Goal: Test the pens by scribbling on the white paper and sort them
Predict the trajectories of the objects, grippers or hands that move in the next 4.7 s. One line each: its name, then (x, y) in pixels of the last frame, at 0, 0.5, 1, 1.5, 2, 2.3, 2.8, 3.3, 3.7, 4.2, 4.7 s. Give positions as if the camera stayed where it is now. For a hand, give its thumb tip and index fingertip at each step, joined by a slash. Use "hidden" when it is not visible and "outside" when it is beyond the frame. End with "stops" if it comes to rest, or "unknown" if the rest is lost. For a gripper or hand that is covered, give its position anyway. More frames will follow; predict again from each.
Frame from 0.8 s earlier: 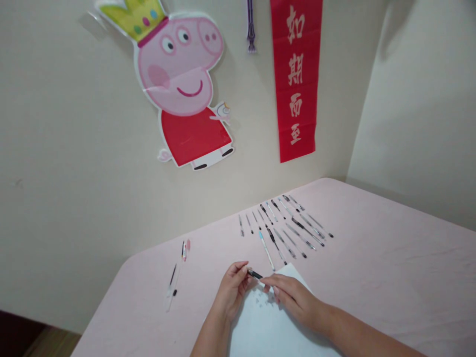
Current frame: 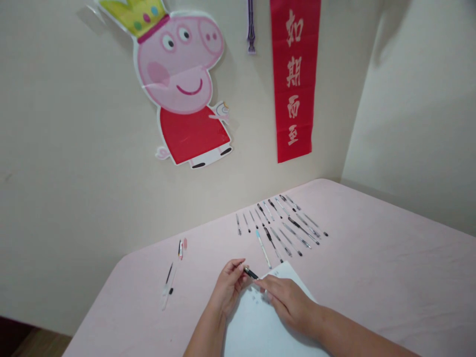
clear pen with black grip: (259, 281) (258, 283) (262, 284) (252, 256) (251, 248) (253, 252) stops
thin black ink refill: (169, 274) (169, 274) (169, 274) (169, 274) (169, 274) (169, 274) (169, 274) (170, 271) (172, 272) (205, 263) (223, 257)
right hand: (268, 297)/(251, 284) (267, 296)/(251, 285) (263, 289)/(252, 278) (256, 265)/(250, 261) (250, 267)/(250, 258) (246, 276)/(244, 273) (246, 296)/(238, 289) (248, 292)/(239, 288) stops

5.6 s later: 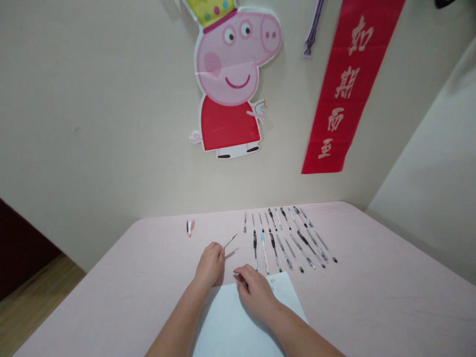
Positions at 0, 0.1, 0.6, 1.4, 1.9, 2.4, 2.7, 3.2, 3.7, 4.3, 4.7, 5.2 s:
clear plastic pen barrel: hidden hidden hidden (214, 246) (200, 248) (212, 246) (225, 253) (231, 258) (238, 258) (239, 258) (242, 260) (244, 256)
thin black ink refill: (230, 242) (230, 242) (230, 234) (235, 249) (225, 261) (226, 261) hidden hidden hidden hidden hidden hidden
small black pen end cap: hidden hidden hidden hidden hidden hidden hidden hidden hidden (212, 260) (227, 252) (233, 254)
left hand: (222, 251)/(225, 257) (222, 251)/(225, 258) (227, 246)/(229, 249) (216, 237)/(223, 241) (200, 237)/(207, 240) (217, 238)/(221, 244) (232, 251)/(236, 256) (237, 257)/(236, 261) (223, 249)/(220, 254) (212, 267)/(213, 263) (227, 253)/(225, 251) (231, 259)/(229, 253)
right hand: (242, 283)/(233, 275) (242, 284)/(233, 276) (243, 277)/(234, 272) (243, 270)/(241, 275) (241, 278)/(238, 283) (239, 275)/(235, 278) (240, 271)/(236, 257) (236, 278)/(229, 264) (240, 274)/(233, 267) (240, 273)/(234, 266) (242, 270)/(237, 263) (243, 269)/(238, 261)

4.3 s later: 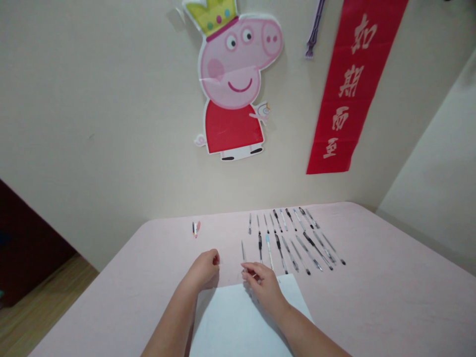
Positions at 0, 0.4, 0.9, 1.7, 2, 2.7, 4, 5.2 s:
clear plastic pen barrel: (244, 259) (246, 261) (248, 257) (254, 248) (256, 248) (257, 246) (255, 247) (237, 255)
small black pen end cap: (217, 261) (232, 252) (237, 255) (248, 256) (249, 257) (248, 255) (250, 258) (254, 261)
left hand: (217, 267)/(219, 264) (232, 254)/(230, 251) (236, 259)/(234, 253) (246, 258)/(248, 256) (248, 259)/(251, 260) (248, 258)/(253, 257) (251, 261)/(251, 257) (244, 255)/(242, 254)
right hand: (245, 274)/(239, 266) (247, 271)/(242, 264) (248, 270)/(243, 262) (251, 267)/(249, 249) (252, 267)/(250, 247) (252, 268)/(251, 247) (251, 268)/(249, 249) (250, 263)/(253, 257)

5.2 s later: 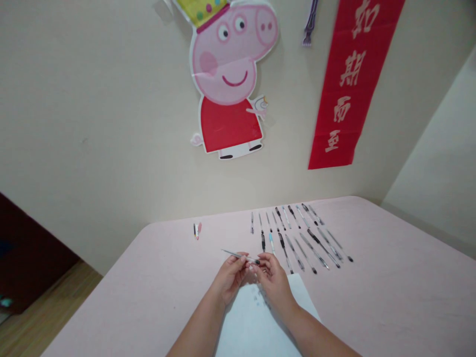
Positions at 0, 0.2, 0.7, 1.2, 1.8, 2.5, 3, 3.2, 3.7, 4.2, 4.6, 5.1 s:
right hand: (253, 265)/(256, 257) (257, 262)/(256, 262) (258, 261)/(257, 264) (258, 262)/(256, 265) (257, 261)/(255, 268) (255, 263)/(254, 264) (256, 262)/(255, 264) (256, 262)/(255, 265) (257, 262)/(256, 266) (261, 259)/(258, 271) (257, 262)/(258, 272) (257, 263)/(257, 266)

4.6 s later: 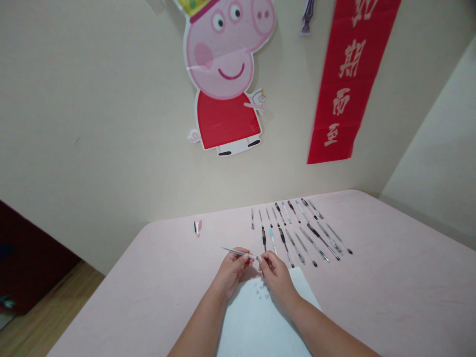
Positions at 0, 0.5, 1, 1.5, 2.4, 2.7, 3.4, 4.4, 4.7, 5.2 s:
clear plastic pen barrel: (239, 253) (238, 253) (239, 253) (240, 253) (239, 253) (239, 253) (240, 252) (241, 253) (243, 252) (254, 265)
left hand: (250, 255)/(248, 253) (248, 253)/(247, 251) (249, 254)/(248, 252) (250, 255)/(247, 253) (249, 255)/(248, 252) (249, 255)/(247, 253) (250, 255)/(248, 253) (251, 256)/(249, 254) (247, 250)/(248, 259) (263, 267)/(258, 273)
right hand: (259, 257)/(260, 267) (259, 258)/(259, 261) (261, 255)/(259, 268) (261, 255)/(260, 271) (258, 259)/(258, 265) (261, 255)/(260, 267) (258, 259)/(258, 265) (258, 259)/(260, 273) (259, 259)/(255, 258) (261, 265)/(254, 245)

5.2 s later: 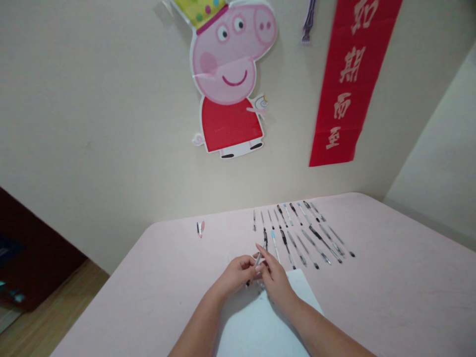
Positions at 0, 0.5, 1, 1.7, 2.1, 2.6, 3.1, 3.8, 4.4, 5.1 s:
clear plastic pen barrel: (256, 266) (264, 270) (263, 268) (266, 273) (266, 273) (266, 275) (265, 276) stops
left hand: (264, 267)/(259, 274) (249, 284)/(250, 286) (239, 298)/(248, 301) (248, 310)/(249, 296) (249, 312)/(249, 301) (249, 310)/(249, 302) (245, 306)/(248, 301) stops
right hand: (262, 266)/(256, 246) (261, 262)/(260, 255) (249, 275)/(248, 281) (257, 286)/(254, 287) (256, 288)/(254, 289) (259, 290)/(255, 290) stops

